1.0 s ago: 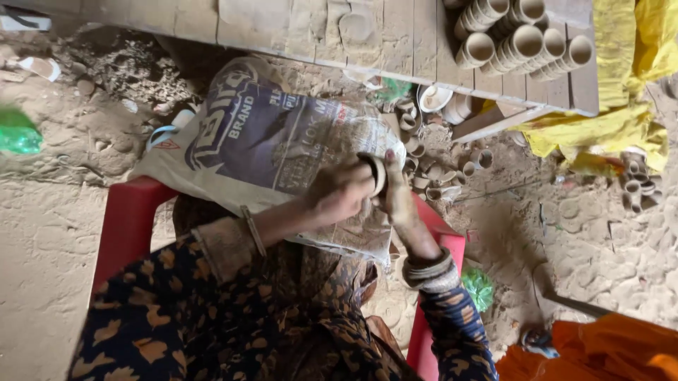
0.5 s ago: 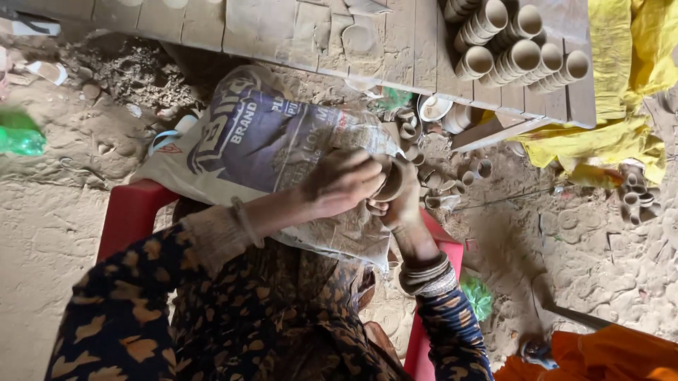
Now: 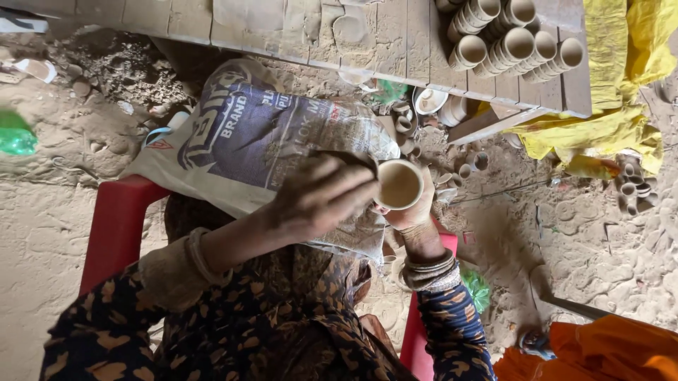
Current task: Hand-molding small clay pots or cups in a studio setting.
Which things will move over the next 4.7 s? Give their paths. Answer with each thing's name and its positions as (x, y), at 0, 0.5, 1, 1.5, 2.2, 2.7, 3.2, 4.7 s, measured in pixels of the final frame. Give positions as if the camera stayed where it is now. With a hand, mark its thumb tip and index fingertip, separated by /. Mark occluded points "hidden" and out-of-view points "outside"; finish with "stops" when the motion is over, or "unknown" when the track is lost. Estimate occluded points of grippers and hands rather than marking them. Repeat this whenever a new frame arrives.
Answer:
small clay cup: (398, 185) (389, 190) (373, 182) (361, 193) (407, 145) (348, 170) (360, 161) (388, 175)
dusty piece of sandpaper: (344, 163) hidden hidden hidden (281, 147) (317, 155) (317, 153) (333, 184)
left hand: (370, 187)/(370, 181) (381, 191)/(389, 187) (371, 191)/(375, 185) (364, 194)/(365, 188) (280, 137)/(289, 120) (302, 137)/(320, 136) (303, 146)/(312, 130) (384, 202)/(402, 186)
right hand: (426, 161)/(385, 164) (386, 177)/(389, 166) (364, 186)/(373, 166) (358, 178)/(354, 167) (394, 154)/(407, 132) (356, 181)/(358, 158) (363, 176)/(366, 150) (406, 161)/(385, 159)

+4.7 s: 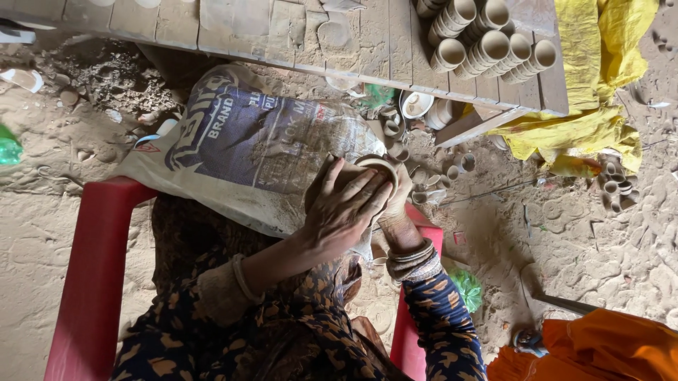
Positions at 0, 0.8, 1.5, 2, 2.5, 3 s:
small clay cup: (378, 177) (373, 181) (379, 181) (373, 180) (378, 178) (365, 188)
dusty piece of sandpaper: (322, 184) (321, 185) (313, 180) (312, 181) (325, 170) (322, 179)
left hand: (373, 201)/(390, 185) (363, 200)/(382, 186) (364, 207)/(372, 191) (367, 200)/(375, 188) (326, 181)/(350, 183) (331, 183)/(342, 152)
right hand: (395, 162)/(375, 161) (384, 161)/(370, 161) (390, 159)/(366, 163) (373, 175)/(368, 167) (357, 182)/(369, 160) (350, 195)/(362, 168)

